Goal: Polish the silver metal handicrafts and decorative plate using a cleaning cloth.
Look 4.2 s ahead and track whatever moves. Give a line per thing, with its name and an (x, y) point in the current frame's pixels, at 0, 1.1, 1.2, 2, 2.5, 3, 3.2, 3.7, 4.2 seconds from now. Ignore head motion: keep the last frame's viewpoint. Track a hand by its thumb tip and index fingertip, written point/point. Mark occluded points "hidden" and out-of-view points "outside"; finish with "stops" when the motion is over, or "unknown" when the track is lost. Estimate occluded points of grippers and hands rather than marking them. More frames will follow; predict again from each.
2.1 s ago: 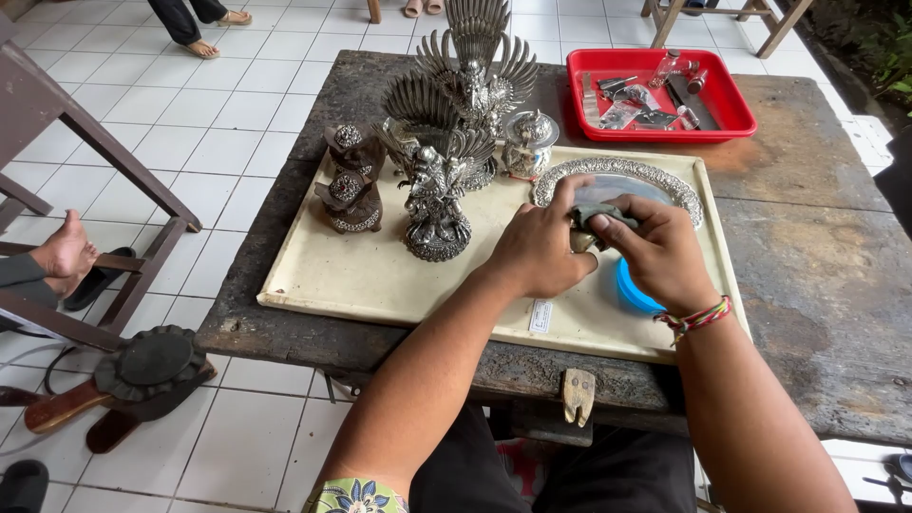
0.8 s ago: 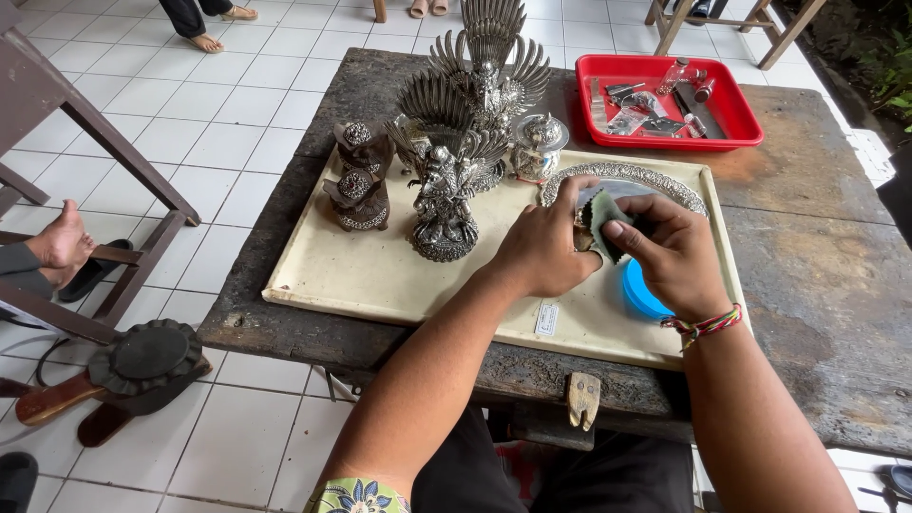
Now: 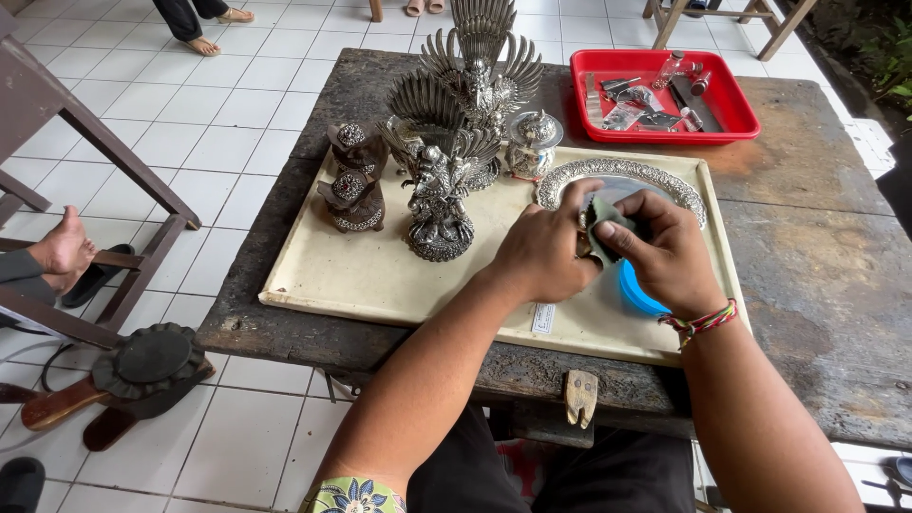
green polishing cloth: (607, 224) (612, 213) (608, 211) (597, 209) (596, 207) (602, 206) (599, 209) (604, 215) (607, 215)
left hand: (588, 260)/(605, 188) (610, 275)/(589, 197) (600, 265)/(600, 204) (595, 263)/(583, 199) (597, 259)/(586, 195) (595, 257)/(593, 193) (582, 258)/(583, 187) (588, 266)/(592, 191) (589, 261)/(593, 188)

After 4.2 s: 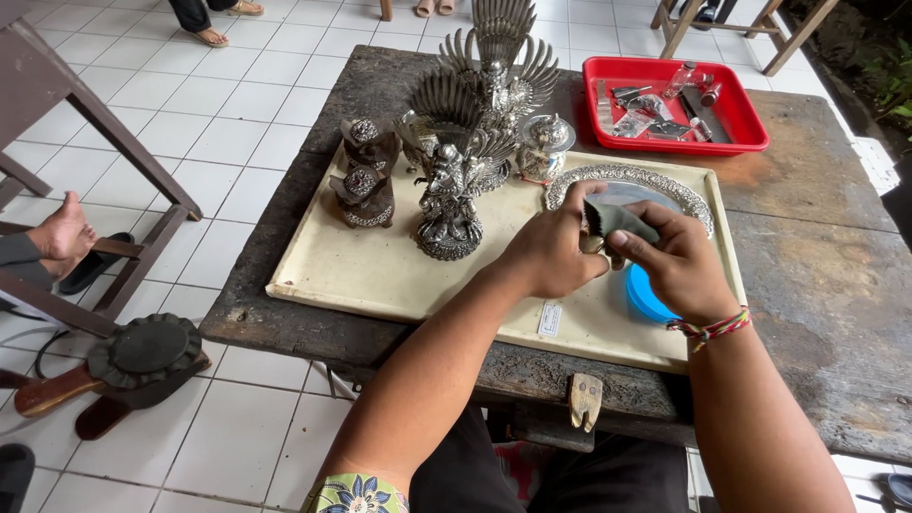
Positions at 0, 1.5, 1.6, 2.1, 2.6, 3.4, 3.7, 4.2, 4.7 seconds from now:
green polishing cloth: (617, 221) (614, 216) (614, 217) (617, 217) (619, 220) (606, 220) (605, 241) (607, 246) (595, 245)
left hand: (599, 265)/(605, 193) (600, 262)/(610, 190) (599, 268)/(604, 190) (601, 267)/(610, 189) (588, 268)/(608, 194) (580, 261)/(594, 188) (582, 272)/(605, 197) stops
right hand: (613, 232)/(608, 228) (616, 217)/(610, 222) (615, 225)/(601, 221) (628, 221)/(603, 215) (619, 225)/(603, 224) (626, 201)/(596, 207) (615, 232)/(602, 224) (609, 232)/(602, 235) (595, 233)/(595, 236)

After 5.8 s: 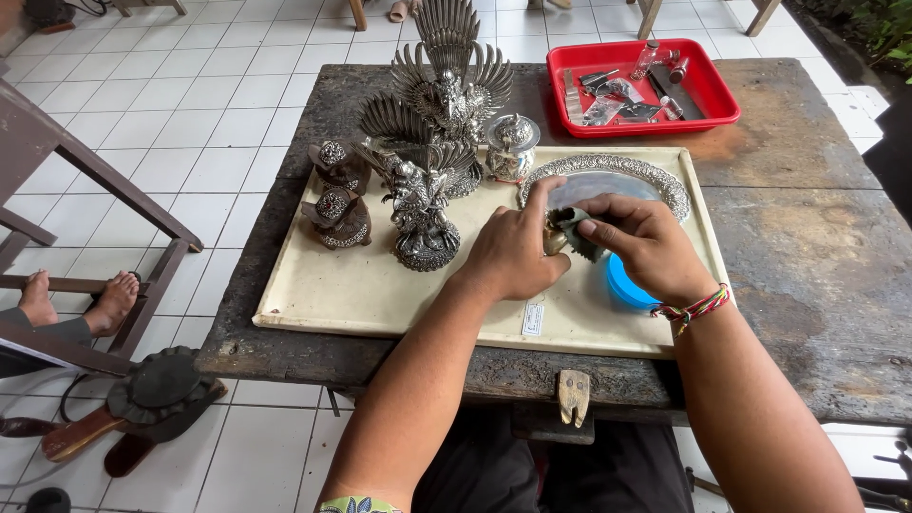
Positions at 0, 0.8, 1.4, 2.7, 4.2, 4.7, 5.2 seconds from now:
left hand: (553, 259)/(567, 185) (554, 267)/(569, 191) (563, 270)/(574, 203) (550, 236)/(545, 212) (546, 241)/(534, 220) stops
right hand: (576, 224)/(568, 219) (573, 223)/(568, 222) (573, 211)/(573, 223) (594, 228)/(585, 249) (590, 253)/(577, 247) (594, 233)/(583, 223) (637, 205)/(601, 209)

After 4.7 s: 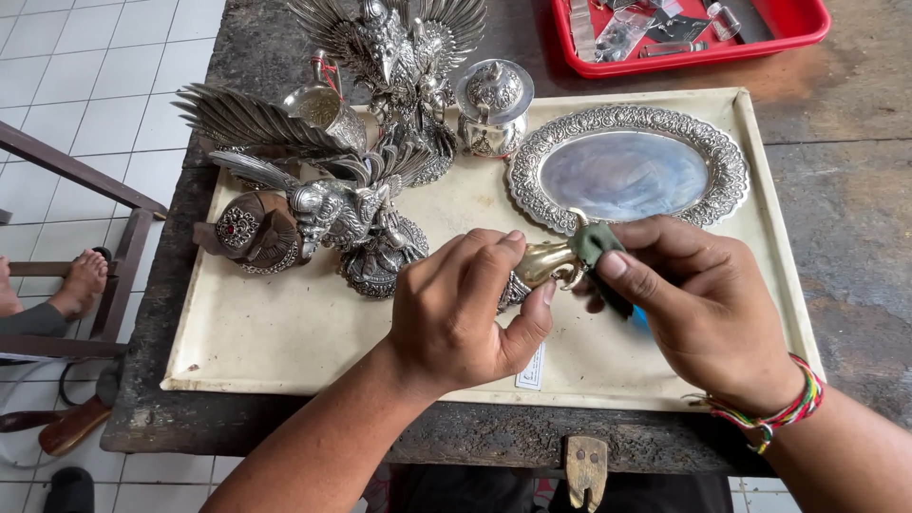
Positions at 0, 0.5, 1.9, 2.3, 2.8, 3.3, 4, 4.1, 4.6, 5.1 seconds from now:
small brass and silver bull figurine: (532, 269) (529, 275) (546, 297) (557, 305) (559, 290) (561, 281) (560, 259) (558, 259) (553, 263) (568, 282)
green polishing cloth: (600, 261) (610, 278) (604, 298) (613, 301) (650, 252) (634, 279) (658, 218) (667, 209) (625, 251) (623, 290)
left hand: (543, 287)/(521, 242) (543, 302)/(517, 252) (557, 314)/(538, 273) (567, 316)/(550, 282) (576, 302)/(561, 262) (578, 295)/(555, 255) (559, 273)/(555, 253) (545, 270)/(553, 251) (529, 268)/(547, 250) (566, 317)/(551, 285)
right hand: (607, 263)/(590, 242) (679, 239)/(618, 236) (622, 287)/(636, 271) (621, 303)/(648, 285) (691, 220)/(680, 252) (638, 274)/(643, 265) (689, 189)/(653, 203) (708, 181)/(655, 185) (670, 242)/(614, 252) (587, 306)/(608, 304)

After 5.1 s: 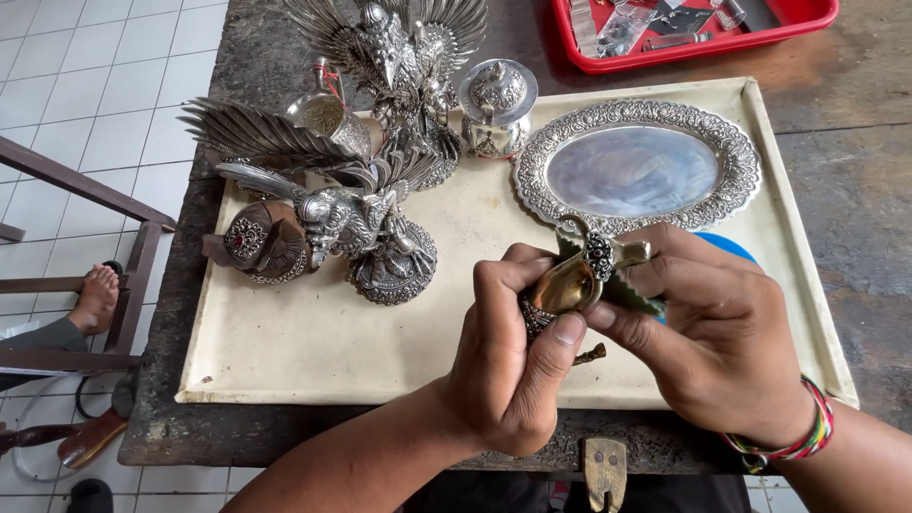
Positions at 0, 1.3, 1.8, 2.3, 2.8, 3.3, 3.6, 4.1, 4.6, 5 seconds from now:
small brass and silver bull figurine: (567, 288) (550, 232) (602, 269) (593, 288) (614, 270) (613, 288) (620, 278) (474, 222) (466, 226) (469, 254)
green polishing cloth: (627, 292) (558, 290) (624, 314) (596, 340) (601, 329) (588, 321) (587, 313) (706, 476) (701, 471) (687, 488)
left hand: (566, 324)/(550, 290) (558, 288)/(536, 255) (604, 308)/(599, 251) (570, 333)/(584, 257) (583, 302)/(602, 245) (578, 313)/(608, 266) (575, 304)/(591, 241) (666, 443)/(704, 437) (657, 430)/(689, 434) (655, 457)/(687, 443)
right hand: (589, 310)/(612, 307) (609, 399)/(574, 313) (688, 265)/(606, 254) (631, 268)/(585, 248) (644, 271)/(609, 249) (649, 300)/(624, 249) (655, 299)/(649, 254) (522, 217)/(527, 188) (510, 237)/(533, 203) (486, 281)/(513, 212)

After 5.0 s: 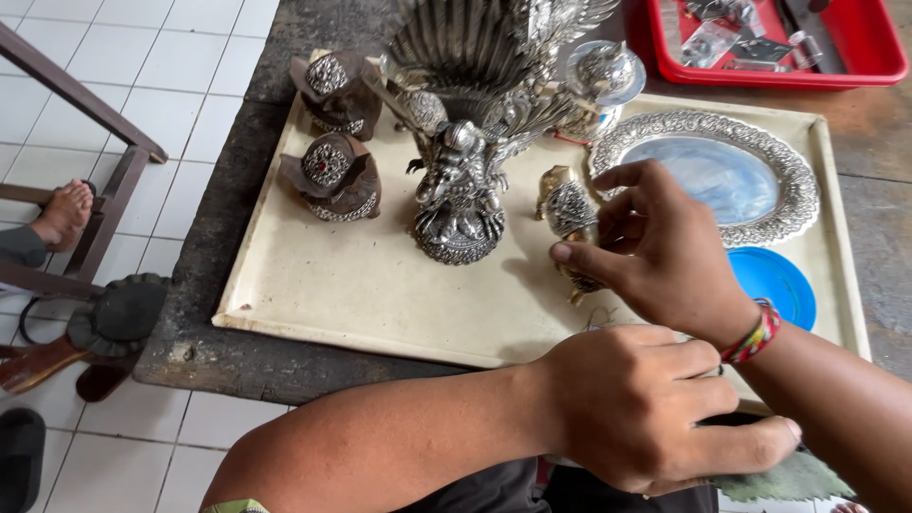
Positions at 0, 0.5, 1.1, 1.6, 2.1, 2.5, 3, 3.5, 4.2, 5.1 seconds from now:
small brass and silver bull figurine: (573, 221) (548, 193) (568, 178) stops
green polishing cloth: (781, 479) (787, 482) (717, 362) (736, 268) (722, 257) (732, 262) (738, 300) (756, 306) outside (717, 253)
oval silver plate with ornate rim: (703, 181) (703, 181) (703, 181) (703, 181) (703, 181) (704, 176) (697, 188) (723, 175) (726, 193) (729, 185)
left hand: (748, 445)/(781, 436) (736, 444)/(787, 430) (681, 351)/(710, 342) (753, 342)/(716, 322) (673, 213)/(647, 129) (680, 233)/(643, 121) (674, 223)/(630, 125) (677, 146)/(662, 143) (629, 172)/(648, 160) (619, 187)/(609, 240)
right hand: (559, 257)/(599, 192) (517, 218)/(583, 174) (719, 393)/(686, 325) (758, 274)/(778, 215) (693, 335)/(711, 298) (706, 337)/(711, 298) (741, 353)/(742, 352) (740, 353)/(743, 287) outside (720, 310)/(708, 283)

